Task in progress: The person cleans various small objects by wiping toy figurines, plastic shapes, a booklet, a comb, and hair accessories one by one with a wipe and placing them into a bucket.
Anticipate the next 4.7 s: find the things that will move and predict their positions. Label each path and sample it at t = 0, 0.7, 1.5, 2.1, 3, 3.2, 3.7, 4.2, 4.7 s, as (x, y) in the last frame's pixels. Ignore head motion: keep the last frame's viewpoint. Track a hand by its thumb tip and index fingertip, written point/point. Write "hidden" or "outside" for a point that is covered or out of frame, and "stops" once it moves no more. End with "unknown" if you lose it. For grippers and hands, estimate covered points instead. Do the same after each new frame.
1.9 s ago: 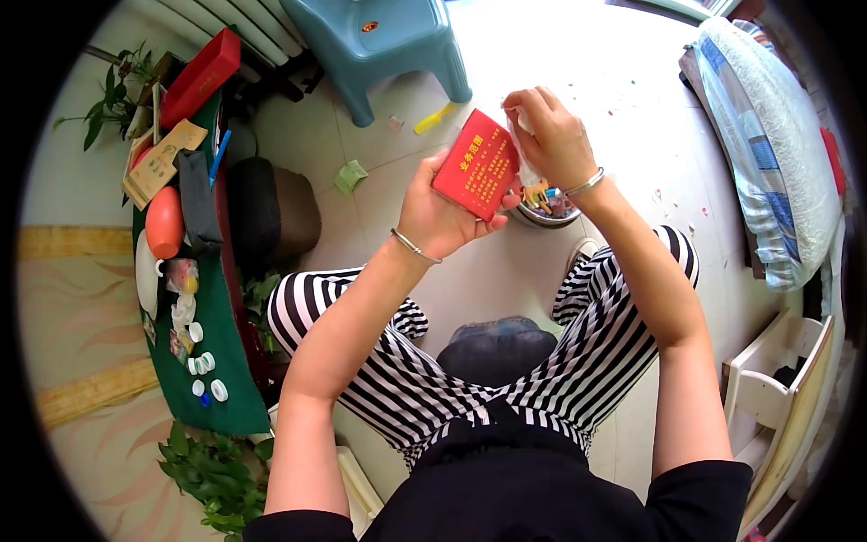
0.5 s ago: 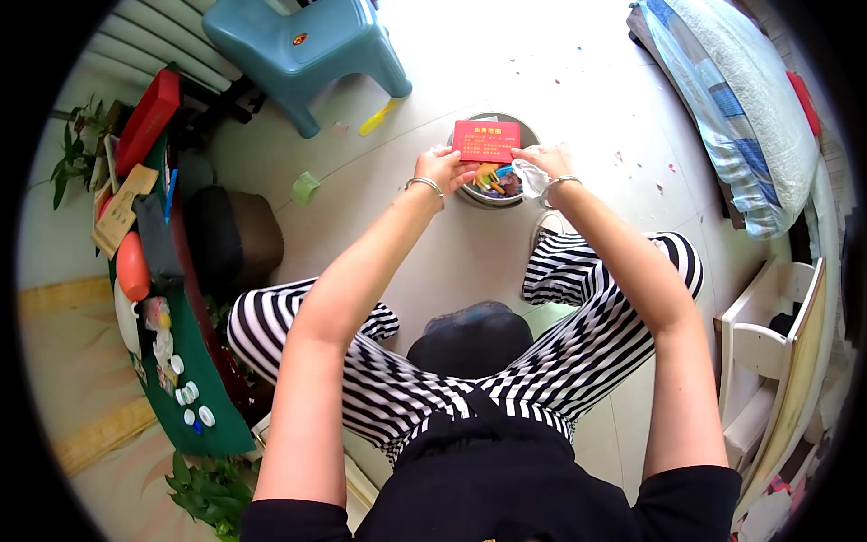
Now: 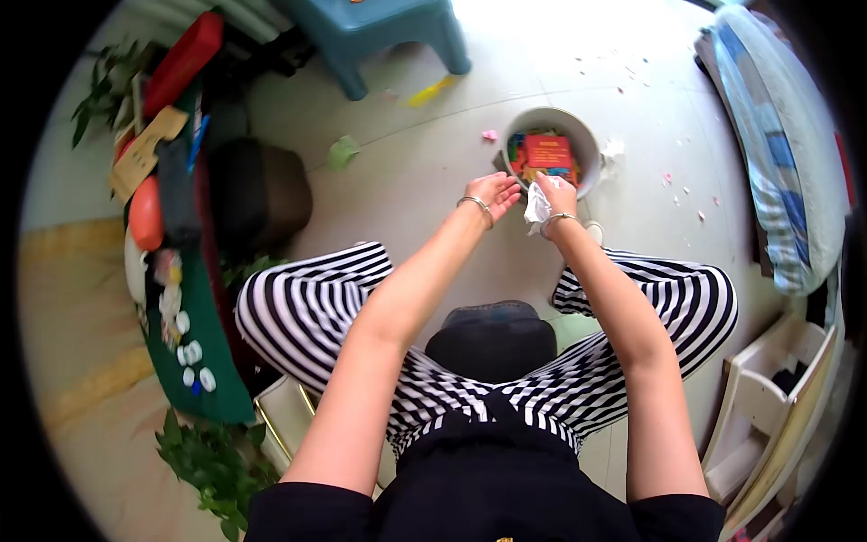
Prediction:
white wipe: (538, 205) (377, 206) (387, 183) (432, 146) (528, 204) (533, 206) (535, 232) (541, 224) (551, 229)
light green paper packet: (343, 150) (343, 150) (347, 138) (402, 111) (464, 188) (469, 178) (485, 183) (475, 184) (502, 184)
left hand: (502, 175)/(504, 174) (350, 182)/(353, 180) (352, 156)/(346, 149) (406, 117)/(404, 111) (454, 187)/(460, 180) (444, 170)/(451, 168) (489, 180)/(486, 167) (481, 180)/(475, 170) (485, 190)/(478, 181)
right hand: (538, 172)/(536, 178) (358, 180)/(367, 181) (376, 165)/(381, 172) (405, 115)/(412, 108) (486, 168)/(491, 168) (498, 169)/(500, 170) (517, 197)/(520, 183) (510, 175)/(515, 180) (523, 189)/(526, 193)

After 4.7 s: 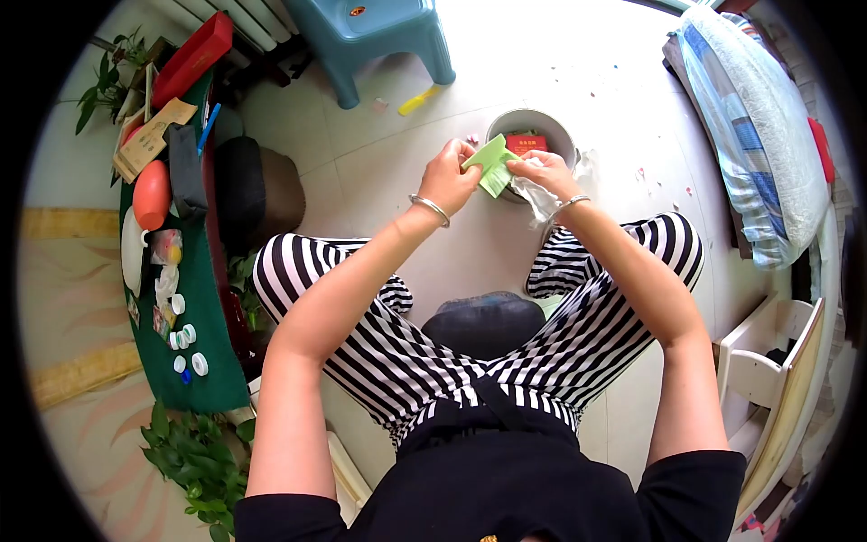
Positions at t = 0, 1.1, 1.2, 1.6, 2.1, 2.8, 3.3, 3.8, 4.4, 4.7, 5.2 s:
white wipe: (536, 198) (525, 195) (523, 195) (535, 194) (545, 178) (444, 130) (425, 126) (435, 119) (448, 119) (439, 121) (431, 111)
light green paper packet: (490, 165) (489, 162) (490, 164) (506, 159) (528, 160) stops
yellow plastic comb: (417, 99) (417, 99) (417, 99) (417, 99) (417, 99) (417, 99) (419, 96) (425, 96) (447, 130) (438, 118) (421, 97)
left hand: (477, 167)/(471, 159) (489, 172)/(494, 173) (488, 173)/(492, 172) (500, 161)/(501, 163) (504, 160)/(496, 158) (410, 130)/(408, 129) (412, 109)/(406, 104) (431, 113)/(435, 115) (461, 144)/(472, 134) (469, 159)/(476, 144) (448, 125)/(458, 114)
right hand: (510, 164)/(513, 168) (497, 151)/(498, 160) (499, 154)/(499, 160) (516, 162)/(514, 166) (542, 153)/(547, 160) (436, 104)/(439, 110) (421, 109)/(424, 112) (431, 102)/(437, 99) (451, 112)/(452, 105) (431, 114)/(427, 109) (421, 98)/(418, 92)

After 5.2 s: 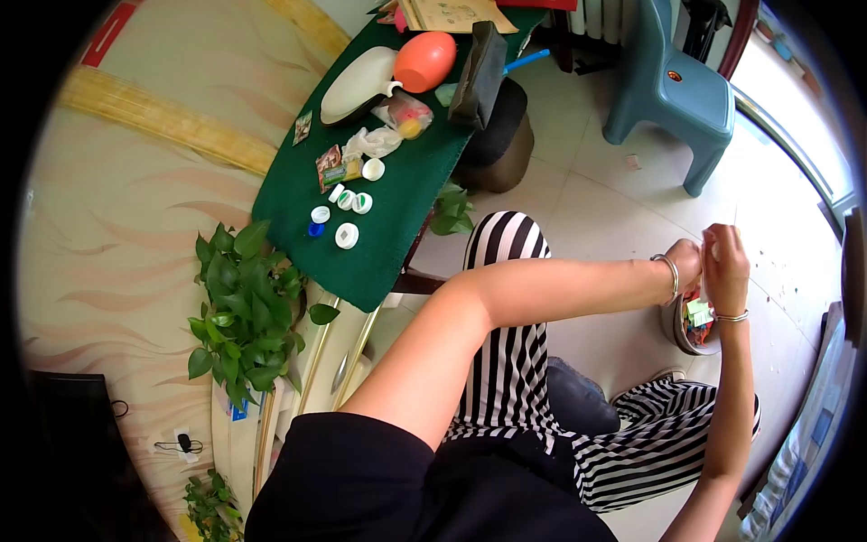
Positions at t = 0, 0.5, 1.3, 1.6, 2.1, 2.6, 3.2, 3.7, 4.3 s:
white wipe: (714, 252) (723, 253) (764, 246) (764, 245) (710, 300) (754, 319) (714, 346) (692, 305) (637, 197)
yellow plastic comb: (714, 236) (718, 212) (728, 269) (719, 251) (713, 227) (725, 278) (704, 312) hidden hidden
left hand: (704, 261)/(715, 261) (700, 224)/(714, 218) (729, 266)/(725, 277) (720, 248)/(721, 265) (706, 232)/(711, 242) (725, 284)/(721, 282) (698, 300)/(696, 289) (680, 269)/(678, 262) (615, 175)/(612, 171)
right hand: (715, 236)/(718, 230) (733, 234)/(739, 229) (763, 235)/(766, 231) (763, 235)/(766, 229) (714, 263)/(721, 252) (762, 279)/(756, 280) (723, 329)/(719, 331) (705, 277)/(703, 280) (639, 177)/(641, 176)

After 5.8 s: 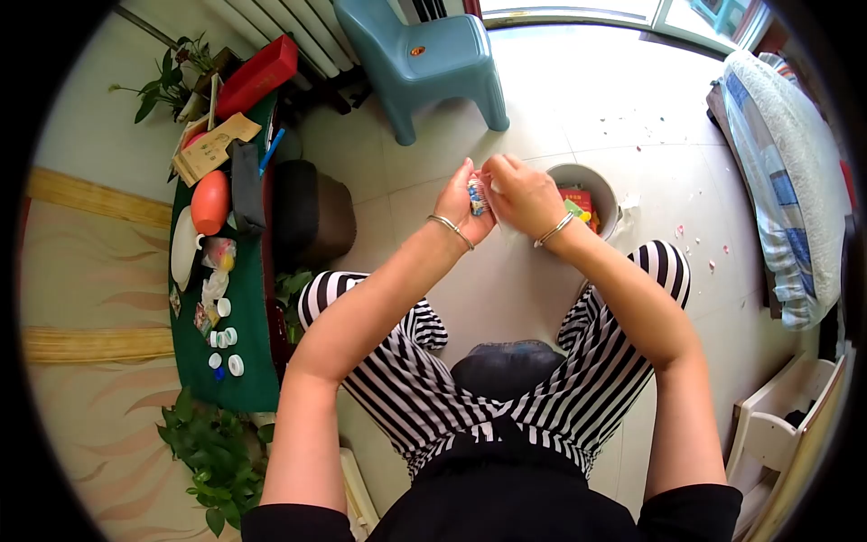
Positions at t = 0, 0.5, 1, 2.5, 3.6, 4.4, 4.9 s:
white wipe: (499, 210) (500, 220) (501, 229) (513, 217) (515, 219) (511, 184) (556, 187)
metal hair comb with blue decoration: (478, 196) (469, 199) (448, 176) (475, 174) (465, 166) (480, 151) (499, 163)
left hand: (468, 160)/(486, 168) (459, 167)/(473, 174) (429, 148)/(458, 147) (475, 169)/(483, 159) (463, 167)/(468, 151) (485, 163)/(495, 157) (493, 169)/(505, 164)
right hand: (491, 184)/(493, 173) (480, 183)/(483, 176) (478, 180)/(479, 173) (497, 164)/(496, 153) (497, 167)/(490, 155) (492, 143)/(496, 137) (539, 143)/(539, 135)

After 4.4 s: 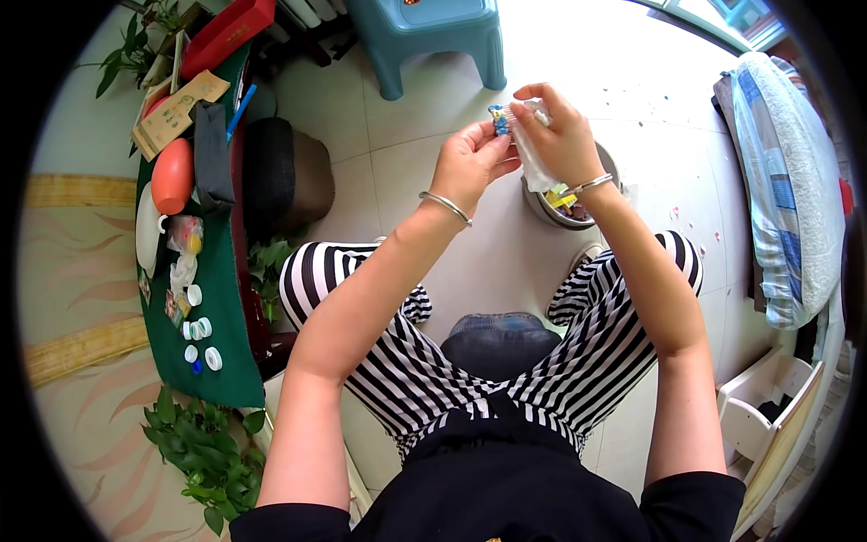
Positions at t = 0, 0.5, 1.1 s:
white wipe: (532, 160) (582, 169) (606, 229)
metal hair comb with blue decoration: (505, 121) (521, 135) (579, 184)
left hand: (505, 133)/(514, 126) (512, 140)/(524, 134) (571, 183)/(575, 180)
right hand: (515, 111)/(519, 104) (569, 118)/(569, 108) (588, 191)/(588, 197)

